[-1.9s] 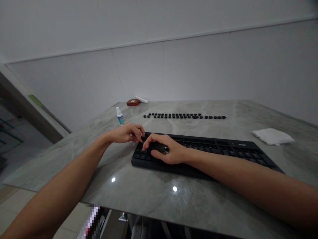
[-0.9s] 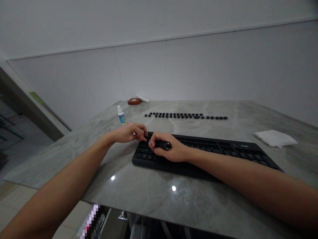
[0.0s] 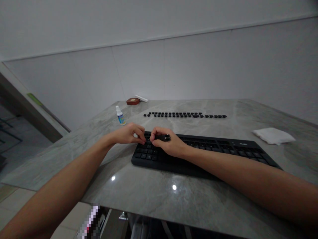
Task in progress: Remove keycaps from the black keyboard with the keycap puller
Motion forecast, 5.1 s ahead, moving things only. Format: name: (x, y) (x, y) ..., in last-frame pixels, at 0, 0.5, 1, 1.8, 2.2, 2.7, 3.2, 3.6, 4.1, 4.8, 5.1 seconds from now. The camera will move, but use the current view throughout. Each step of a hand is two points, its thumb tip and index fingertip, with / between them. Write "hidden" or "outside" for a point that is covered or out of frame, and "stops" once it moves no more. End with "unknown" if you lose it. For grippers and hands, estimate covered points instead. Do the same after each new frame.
black keycap puller: (161, 137) (159, 135) (155, 129) (155, 131) (158, 129) (157, 130) (157, 130) (157, 130) (156, 131) stops
right hand: (154, 142)/(153, 142) (154, 145)/(148, 140) (149, 138)/(148, 138) stops

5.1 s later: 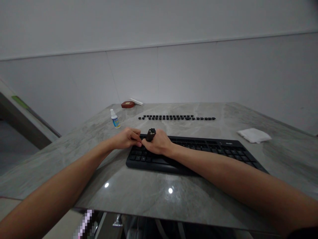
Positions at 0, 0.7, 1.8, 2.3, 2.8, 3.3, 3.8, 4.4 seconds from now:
black keycap puller: (150, 135) (151, 135) (140, 132) (138, 132) (134, 139) (138, 137) (150, 123) (156, 120)
left hand: (143, 145)/(138, 148) (138, 142)/(139, 145) (136, 142)/(137, 142) (138, 145)/(137, 144) (140, 145)/(135, 143) (142, 144)/(137, 144) (142, 139)/(142, 140) (143, 140)/(143, 136)
right hand: (144, 140)/(147, 143) (143, 138)/(148, 143) (141, 140)/(144, 142) (139, 141)/(143, 142) (136, 144)/(142, 142) (140, 142)/(144, 142) (147, 132)/(151, 138) (149, 127)/(156, 134)

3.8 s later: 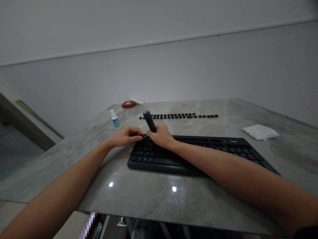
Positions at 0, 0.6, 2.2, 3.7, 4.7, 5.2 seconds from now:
black keycap puller: (151, 123) (157, 119) (144, 135) (145, 138) stops
black keycap: (144, 136) (143, 136) (137, 125) (140, 120) stops
left hand: (143, 139)/(143, 140) (145, 140)/(144, 136) (137, 127)/(138, 126) unknown
right hand: (148, 132)/(152, 138) (150, 127)/(157, 134) (146, 139)/(149, 141) (146, 141)/(149, 143) stops

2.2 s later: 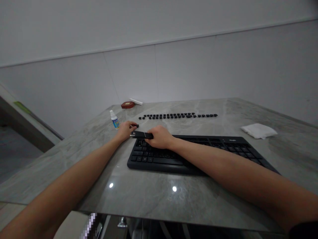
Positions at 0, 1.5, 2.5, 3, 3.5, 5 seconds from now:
black keycap puller: (144, 135) (145, 138) (142, 140) (143, 138) (146, 153) (151, 141)
right hand: (146, 138)/(148, 141) (146, 141)/(148, 142) (145, 141)/(148, 142) (146, 141)/(148, 142) (147, 144)/(149, 143) (150, 144)/(151, 145)

